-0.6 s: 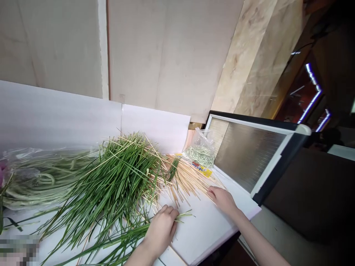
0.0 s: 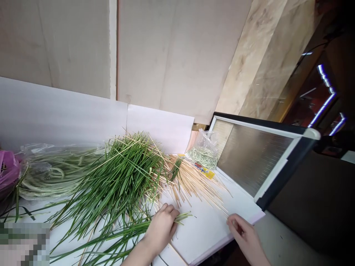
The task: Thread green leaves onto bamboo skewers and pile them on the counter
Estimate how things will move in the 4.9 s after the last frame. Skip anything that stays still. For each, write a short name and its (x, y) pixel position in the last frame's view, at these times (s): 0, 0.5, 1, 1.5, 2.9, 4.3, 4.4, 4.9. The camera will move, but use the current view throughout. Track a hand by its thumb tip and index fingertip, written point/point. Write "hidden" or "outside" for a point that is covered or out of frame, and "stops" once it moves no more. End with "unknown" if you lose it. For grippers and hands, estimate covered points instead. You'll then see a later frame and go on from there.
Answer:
bunch of green chives: (128, 233) (129, 231) (126, 234) (127, 234) (169, 217) stops
bamboo skewer: (217, 205) (216, 226) (210, 217) (216, 222) (185, 227) stops
green chive leaf: hidden hidden hidden hidden (157, 219) (160, 218) (160, 218) (166, 238)
left hand: (173, 222)/(179, 220) (178, 221)/(180, 216) (176, 219)/(178, 218) (177, 211)/(177, 214) (175, 201)/(172, 201) (176, 200)/(173, 204) (177, 200)/(173, 205) (194, 232)/(188, 236)
right hand: (228, 220)/(230, 229) (226, 251)/(227, 251) (212, 219)/(214, 226) (219, 224)/(219, 228) (196, 237)/(200, 255) (196, 235)/(197, 252) (196, 235)/(196, 252) (194, 235)/(193, 250)

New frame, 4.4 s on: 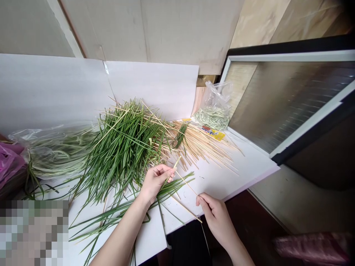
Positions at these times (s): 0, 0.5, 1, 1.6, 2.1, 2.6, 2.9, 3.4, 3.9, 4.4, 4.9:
bamboo skewer: (190, 188) (190, 189) (190, 187) (200, 185) (196, 186) stops
green chive leaf: (161, 188) (169, 202) (170, 202) (171, 210) (171, 216) stops
left hand: (177, 170)/(174, 173) (197, 196)/(192, 198) (196, 193)/(193, 198) (185, 181)/(185, 183) (171, 165)/(171, 164) (173, 166)/(173, 167) (173, 166)/(172, 166) (174, 166)/(173, 168) stops
right hand: (199, 197)/(200, 209) (197, 197)/(197, 208) (198, 197)/(194, 206) (212, 196)/(213, 207) stops

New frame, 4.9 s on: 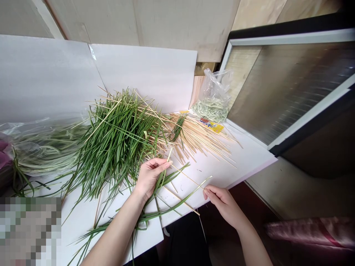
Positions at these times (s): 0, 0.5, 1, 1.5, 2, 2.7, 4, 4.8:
bamboo skewer: (193, 181) (193, 180) (186, 180) (197, 174) (196, 176) (194, 179) (193, 181) (198, 175)
green chive leaf: (155, 188) (158, 192) (163, 206) (167, 199) (168, 200) (168, 201) hidden hidden
green chive leaf: hidden hidden hidden hidden (155, 189) (157, 190) (162, 198) (167, 200)
left hand: (171, 163)/(168, 161) (178, 169)/(175, 170) (193, 185)/(190, 186) (177, 174)/(177, 173) (170, 160)/(170, 158) (172, 160)/(171, 162) (185, 172)/(180, 176) (177, 175)/(177, 176)
right hand: (206, 189)/(211, 202) (205, 189)/(209, 201) (198, 190)/(201, 203) (209, 185)/(211, 196) (209, 186)/(213, 198) (208, 188)/(212, 200) (204, 188)/(206, 200) (210, 185)/(212, 196)

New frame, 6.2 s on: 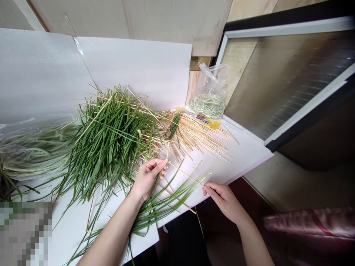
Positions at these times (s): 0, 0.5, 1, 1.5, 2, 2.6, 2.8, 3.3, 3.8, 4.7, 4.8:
green chive leaf: (151, 192) (152, 194) (159, 205) (161, 204) hidden hidden hidden hidden hidden hidden hidden
green chive leaf: hidden hidden hidden (158, 191) (151, 192) (151, 194) (151, 194) (152, 193) (152, 194) (162, 203) (163, 204)
left hand: (169, 163)/(168, 166) (168, 162)/(167, 163) (186, 179)/(184, 178) (173, 167)/(172, 167) (162, 159)/(164, 158) (162, 159)/(164, 158) (162, 159)/(164, 159) (164, 160)/(162, 160) (164, 160)/(163, 161) (186, 179)/(182, 180) (187, 182)/(185, 182)
right hand: (206, 186)/(209, 197) (205, 186)/(209, 198) (199, 188)/(202, 200) (200, 187)/(201, 200) (201, 187)/(203, 200) (201, 188)/(204, 200) (201, 188)/(204, 201) (202, 188)/(204, 200) (201, 187)/(203, 199) stops

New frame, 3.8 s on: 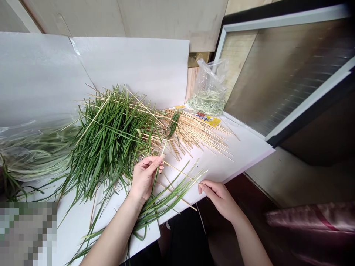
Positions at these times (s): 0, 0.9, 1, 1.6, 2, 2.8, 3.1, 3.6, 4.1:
bamboo skewer: (187, 176) (187, 178) (187, 178) (197, 175) (196, 174) (196, 174) (195, 175) stops
green chive leaf: (152, 192) (162, 200) (163, 202) (168, 202) hidden hidden hidden hidden hidden
left hand: (163, 159)/(162, 159) (185, 176)/(182, 178) (187, 179)/(185, 180) (178, 180)/(180, 181) (181, 178)/(184, 177) (167, 162)/(169, 157) (168, 160)/(167, 159) (171, 162)/(169, 161) (171, 164)/(170, 164)
right hand: (201, 185)/(203, 196) (200, 184)/(201, 196) (199, 185)/(201, 197) (210, 183)/(214, 195) stops

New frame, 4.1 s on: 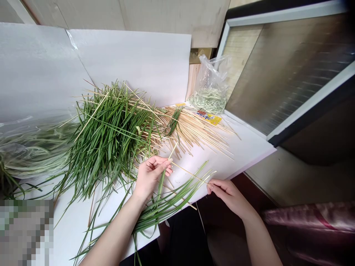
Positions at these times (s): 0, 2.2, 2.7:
bamboo skewer: (195, 176) (68, 47) hidden
green chive leaf: (159, 189) (75, 160) hidden
right hand: (209, 183)/(214, 195) (126, 66)/(137, 93) (109, 117)/(104, 108)

